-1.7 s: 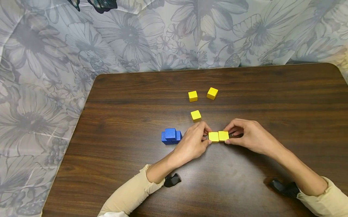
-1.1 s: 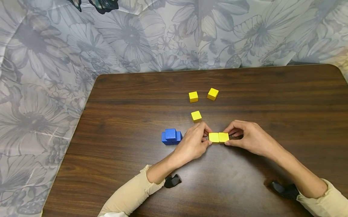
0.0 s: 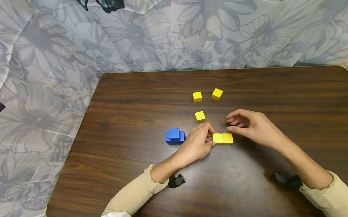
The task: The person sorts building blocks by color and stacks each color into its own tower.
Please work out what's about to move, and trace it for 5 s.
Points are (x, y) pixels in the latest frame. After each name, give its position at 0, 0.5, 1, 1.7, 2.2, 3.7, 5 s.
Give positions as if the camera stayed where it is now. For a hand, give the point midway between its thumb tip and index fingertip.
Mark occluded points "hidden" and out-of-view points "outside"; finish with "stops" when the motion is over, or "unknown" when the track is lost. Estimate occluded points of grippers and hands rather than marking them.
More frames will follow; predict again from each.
yellow cube block: (217, 95) (217, 95) (217, 95) (217, 94) (217, 95) (219, 96) (224, 118)
right hand: (233, 124) (233, 110) (231, 98) (226, 93) (222, 93) (225, 95) (231, 118)

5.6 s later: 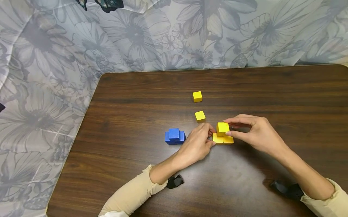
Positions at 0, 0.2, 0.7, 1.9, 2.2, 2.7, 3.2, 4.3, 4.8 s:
yellow cube block: (223, 129) (222, 132) (220, 136) stops
right hand: (231, 128) (230, 131) (227, 135) (228, 139) (228, 139) (228, 132) (228, 120) (213, 112) (207, 116)

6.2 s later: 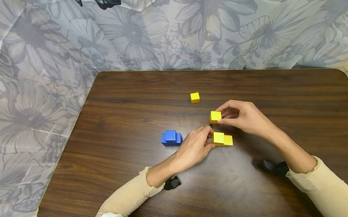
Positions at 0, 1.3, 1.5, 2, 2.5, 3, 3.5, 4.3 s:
yellow cube block: (215, 118) (232, 133) (231, 136) (231, 139) stops
right hand: (223, 117) (241, 136) (240, 139) (238, 141) (236, 142) (235, 137) (231, 120) (215, 97)

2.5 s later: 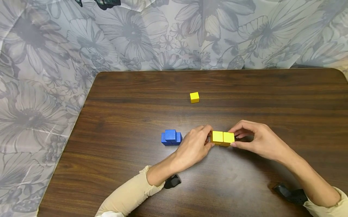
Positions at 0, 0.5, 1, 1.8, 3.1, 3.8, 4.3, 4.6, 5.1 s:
yellow cube block: (195, 98) (195, 98) (195, 98) (195, 98) (194, 98) (200, 98) (211, 104) (216, 111) (224, 125)
right hand: (236, 141) (234, 136) (231, 120) (215, 97) (200, 97) (207, 97) (220, 105) (225, 112) (233, 126)

